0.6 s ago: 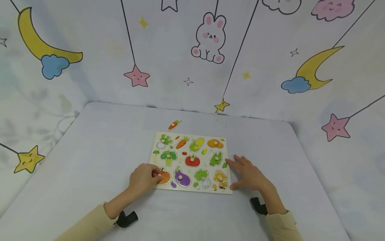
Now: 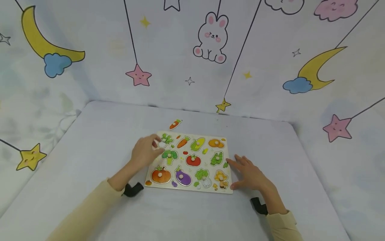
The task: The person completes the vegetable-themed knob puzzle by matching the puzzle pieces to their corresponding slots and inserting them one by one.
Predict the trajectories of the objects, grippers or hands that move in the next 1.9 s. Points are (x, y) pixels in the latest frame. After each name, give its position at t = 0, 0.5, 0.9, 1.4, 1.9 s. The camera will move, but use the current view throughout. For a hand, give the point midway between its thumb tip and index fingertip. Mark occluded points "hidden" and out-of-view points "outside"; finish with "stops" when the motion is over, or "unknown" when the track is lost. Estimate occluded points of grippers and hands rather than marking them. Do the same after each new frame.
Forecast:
orange carrot puzzle piece: (175, 124) (175, 124) (174, 125) (177, 126) (183, 137)
left hand: (164, 147) (175, 122) (176, 125) (178, 125) (184, 136)

